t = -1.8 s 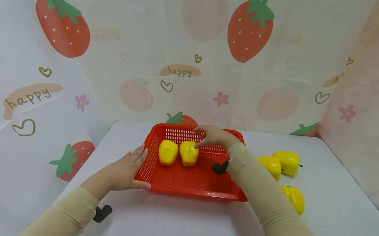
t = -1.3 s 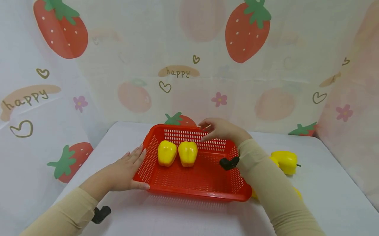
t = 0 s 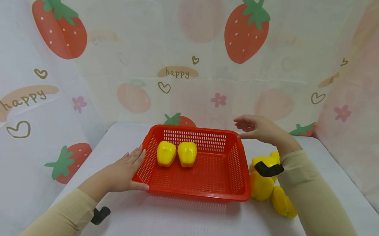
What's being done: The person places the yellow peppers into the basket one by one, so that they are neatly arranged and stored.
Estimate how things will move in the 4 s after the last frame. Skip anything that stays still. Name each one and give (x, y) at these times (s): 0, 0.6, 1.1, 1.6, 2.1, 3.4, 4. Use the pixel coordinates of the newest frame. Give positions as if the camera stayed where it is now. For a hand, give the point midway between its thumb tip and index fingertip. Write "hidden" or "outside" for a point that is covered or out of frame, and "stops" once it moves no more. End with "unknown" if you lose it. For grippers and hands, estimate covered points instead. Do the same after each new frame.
right hand: (229, 129) (250, 139) (269, 154) (277, 169) (278, 181) (278, 187) (278, 187)

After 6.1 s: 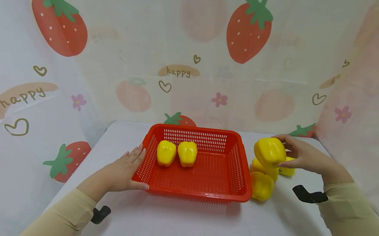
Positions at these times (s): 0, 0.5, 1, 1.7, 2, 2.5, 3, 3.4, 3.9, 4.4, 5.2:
yellow bell pepper: (270, 152) (253, 143) (235, 138) (215, 138) (209, 138) (206, 141) (205, 146) (204, 150) (203, 151) (203, 155) (204, 154)
right hand: (266, 150) (249, 141) (232, 137) (212, 137) (207, 137) (204, 140) (204, 145) (203, 147) stops

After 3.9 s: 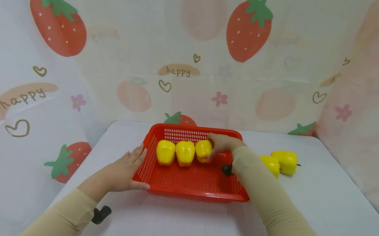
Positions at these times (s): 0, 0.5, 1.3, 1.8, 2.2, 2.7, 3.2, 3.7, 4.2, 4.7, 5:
right hand: (202, 148) (202, 151) (203, 149) (204, 143) (205, 138) (209, 132) (221, 131) (236, 134) (251, 146) (260, 160) (261, 167)

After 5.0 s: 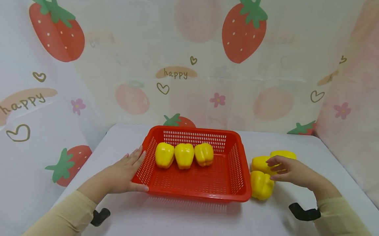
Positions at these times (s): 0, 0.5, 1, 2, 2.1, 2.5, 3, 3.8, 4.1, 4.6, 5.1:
yellow bell pepper: (262, 186) (262, 186) (262, 185) (261, 185) (261, 185) (261, 186) (262, 183) (266, 175) (268, 167) (257, 152) (236, 144)
right hand: (260, 167) (258, 175) (255, 177) (254, 180) (254, 180) (254, 180) (256, 179) (261, 172) (263, 165) (253, 151) (235, 144)

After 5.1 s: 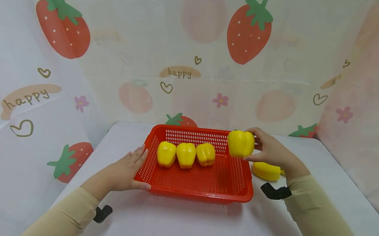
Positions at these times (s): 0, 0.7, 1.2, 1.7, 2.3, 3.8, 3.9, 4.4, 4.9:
yellow bell pepper: (241, 144) (216, 144) (199, 146) (185, 149) (172, 158) (163, 173) (161, 174) (159, 175) (159, 177)
right hand: (237, 144) (214, 143) (199, 146) (185, 147) (173, 156) (163, 170) (163, 170) (160, 172) (165, 171)

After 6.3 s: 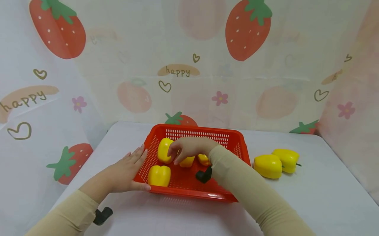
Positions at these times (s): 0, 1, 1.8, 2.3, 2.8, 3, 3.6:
right hand: (171, 158) (191, 148) (224, 140) (243, 140) (258, 146) (263, 149) (271, 157)

